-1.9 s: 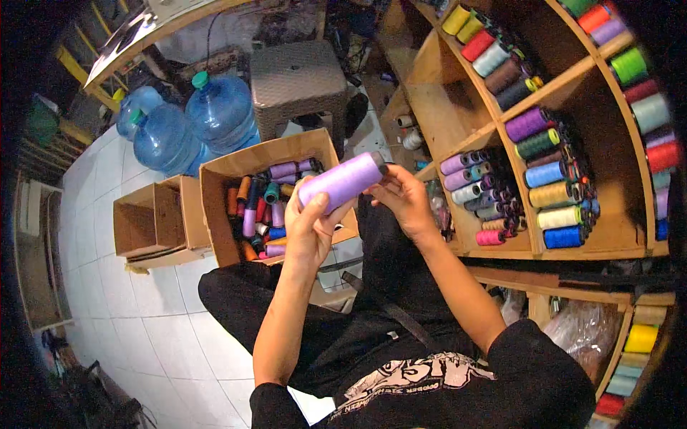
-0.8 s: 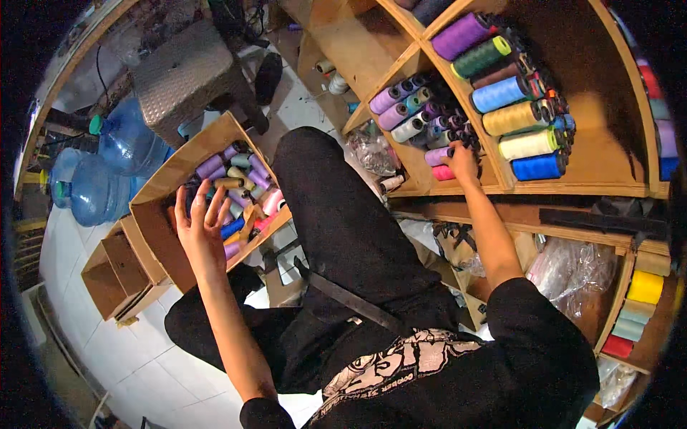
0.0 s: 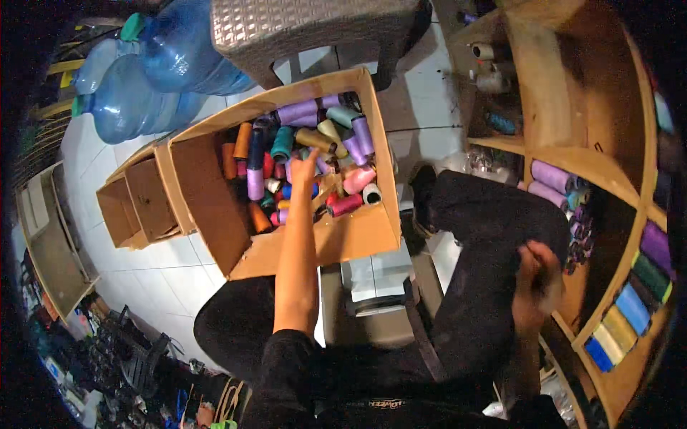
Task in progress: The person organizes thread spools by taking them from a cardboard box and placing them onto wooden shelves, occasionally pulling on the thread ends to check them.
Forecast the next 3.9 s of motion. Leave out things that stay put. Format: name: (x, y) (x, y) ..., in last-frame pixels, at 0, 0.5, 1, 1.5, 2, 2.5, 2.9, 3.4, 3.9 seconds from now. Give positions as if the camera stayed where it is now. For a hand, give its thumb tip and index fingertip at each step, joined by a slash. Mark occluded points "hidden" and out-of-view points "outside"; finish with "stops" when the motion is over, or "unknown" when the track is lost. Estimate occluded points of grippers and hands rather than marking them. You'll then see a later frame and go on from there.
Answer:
pale yellow thread spool: (332, 136) (332, 136) (332, 136) (324, 128) (321, 131) (323, 136) (424, 395) (526, 388) (530, 261)
grey-beige thread spool: hidden hidden hidden hidden hidden (338, 126) (398, 139) (311, 363) (243, 327)
golden tan thread spool: (315, 139) (315, 139) (313, 134) (310, 133) (306, 133) (304, 174) (302, 244) (315, 423) (250, 383)
left hand: (312, 150)/(304, 153) (328, 126)/(294, 139) (330, 138)/(296, 139) (329, 128)/(292, 139) (329, 133)/(293, 138) (305, 124)/(321, 115) (266, 283)/(315, 135) (274, 418)/(286, 351) (221, 375)/(216, 309)
right hand: (525, 252)/(527, 243) (511, 264)/(513, 259) (507, 262)/(506, 257) (500, 263)/(499, 260) (501, 267)/(499, 257) (499, 245)/(500, 238) (404, 360)/(504, 329) (508, 370)/(546, 345) (539, 256)/(543, 249)

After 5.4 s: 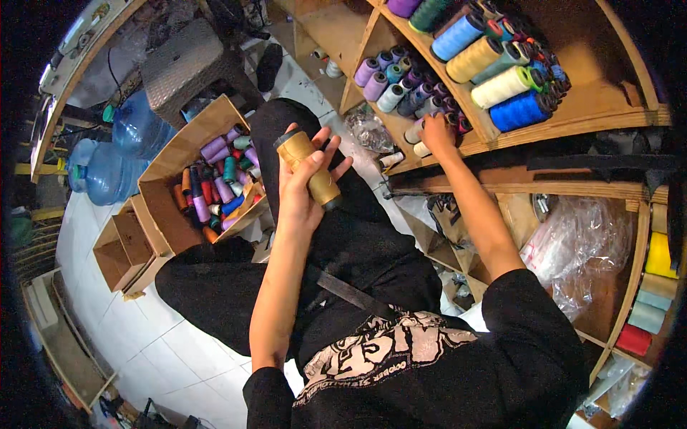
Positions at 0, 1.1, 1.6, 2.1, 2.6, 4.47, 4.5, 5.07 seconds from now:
golden tan thread spool: (308, 168) (421, 116) (413, 119) stops
lavender thread spool: (224, 190) (224, 190) (224, 190) (224, 190) hidden (207, 182) (209, 184) (228, 178)
left hand: (321, 151)/(297, 123) (340, 137)/(300, 124) (344, 136)/(308, 120) (180, 160)/(178, 153) (235, 177)/(225, 179) (218, 177)/(215, 165) (217, 179)/(216, 167) (242, 177)/(228, 169)
right hand: (421, 130)/(427, 117) (414, 112)/(426, 103) (421, 112)/(428, 108) (400, 98)/(406, 92) (338, 120)/(335, 114) (253, 95)/(257, 97) (251, 95)/(256, 97) (227, 158)/(229, 153)

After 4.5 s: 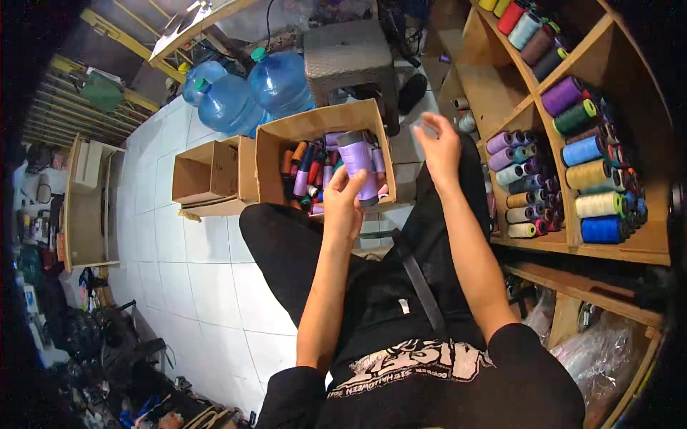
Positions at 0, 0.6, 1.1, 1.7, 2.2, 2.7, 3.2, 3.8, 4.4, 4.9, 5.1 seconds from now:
lavender thread spool: (357, 168) (369, 173) (353, 170) (353, 170) (349, 171) (348, 175) (343, 178) (351, 175) (346, 174) (458, 179) (514, 204)
left hand: (364, 168)/(365, 159) (380, 178)/(368, 166) (355, 171)/(360, 163) (355, 173)/(356, 166) (354, 173)/(355, 164) (367, 179)/(351, 164) (365, 179)/(350, 163) (364, 182)/(355, 161) (368, 177)/(349, 157) (419, 163)/(398, 150) (345, 157)/(319, 154)
right hand: (419, 118)/(419, 121) (376, 156)/(376, 153) (400, 135)/(404, 127) (371, 156)/(370, 157) (417, 129)/(411, 132) (364, 175)/(362, 169) (405, 129)/(404, 127) (369, 158)/(363, 158) (366, 164)/(365, 147) (486, 204)/(496, 187) (524, 212)/(532, 202)

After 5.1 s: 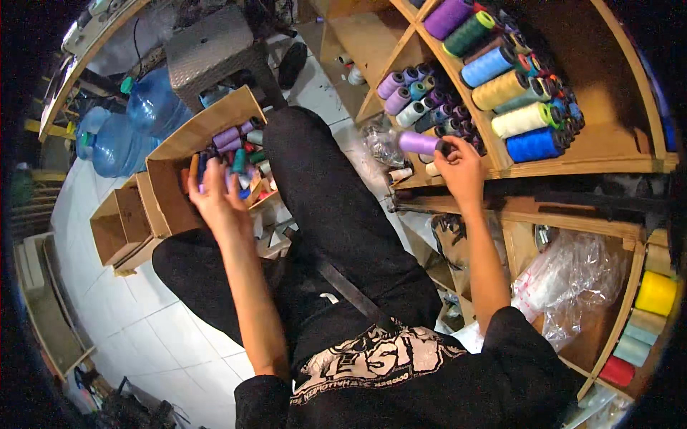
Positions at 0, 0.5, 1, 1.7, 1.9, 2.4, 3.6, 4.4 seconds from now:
lavender thread spool: (422, 144) (417, 128) stops
thick lavender thread spool: hidden hidden hidden hidden hidden (235, 150) (202, 144) (195, 147)
left hand: (214, 163)/(196, 168) (183, 189)/(170, 204) (163, 204)/(155, 205) (199, 171)/(195, 170) (217, 158)/(211, 157) (224, 152)/(226, 157) (197, 165)/(197, 163) (197, 172)/(190, 169)
right hand: (436, 150)/(443, 136) (420, 122)/(427, 111) (413, 117)/(424, 107) (242, 137)/(244, 129) (240, 147)/(244, 135) (242, 148)/(248, 139) (282, 45)/(286, 25) (203, 87)/(203, 90)

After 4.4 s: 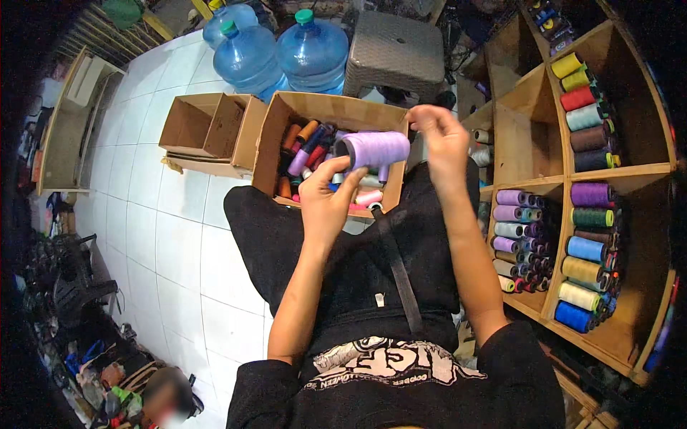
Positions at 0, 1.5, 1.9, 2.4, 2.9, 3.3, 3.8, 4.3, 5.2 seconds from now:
thick lavender thread spool: (374, 148) (358, 147) (347, 138) (327, 138) (318, 143) (301, 153) (330, 157) (272, 156) (201, 143)
left hand: (360, 170)/(354, 161) (318, 158)/(327, 154) (318, 157)/(336, 155) (310, 160)/(329, 154) (308, 164)/(332, 152) (304, 166)/(328, 153) (319, 170)/(342, 164) (276, 170)/(297, 157) (209, 165)/(219, 159)
right hand: (421, 109)/(415, 108) (480, 81)/(477, 84) (377, 146)/(375, 109) (367, 157)/(368, 106) (352, 148)/(354, 137) (429, 104)/(438, 98) (351, 145)/(333, 111) (400, 140)/(396, 133) (453, 122)/(447, 121)

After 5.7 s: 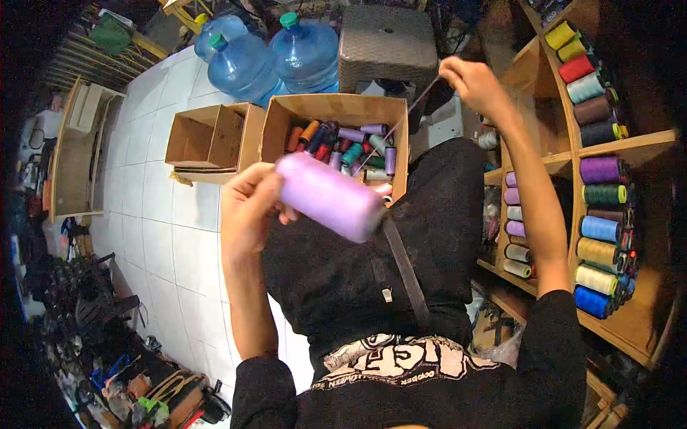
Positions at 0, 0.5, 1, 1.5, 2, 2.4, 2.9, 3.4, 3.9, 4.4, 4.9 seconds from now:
thick lavender thread spool: (330, 197) (309, 112) (365, 146) (335, 104) (356, 95) (402, 104) (374, 106) (369, 124) (360, 136) (372, 139) (389, 155)
left hand: (274, 170)/(283, 167) (292, 125)/(293, 139) (328, 176)/(320, 179) (318, 146)/(310, 159) (303, 144)/(322, 151) (325, 143)/(371, 131) (352, 159)/(343, 182) (371, 170)/(351, 175) (352, 174)/(340, 175) (363, 190)/(355, 182) (373, 195)/(364, 187)
right hand: (444, 69)/(443, 64) (397, 177)/(387, 191) (373, 69)/(373, 77) (359, 127)/(356, 138) (377, 101)/(387, 78) (413, 110)/(402, 84) (455, 96)/(463, 32) (394, 94)/(398, 82) (491, 79)/(505, 58) (381, 127)/(369, 94) (427, 142)/(397, 113)

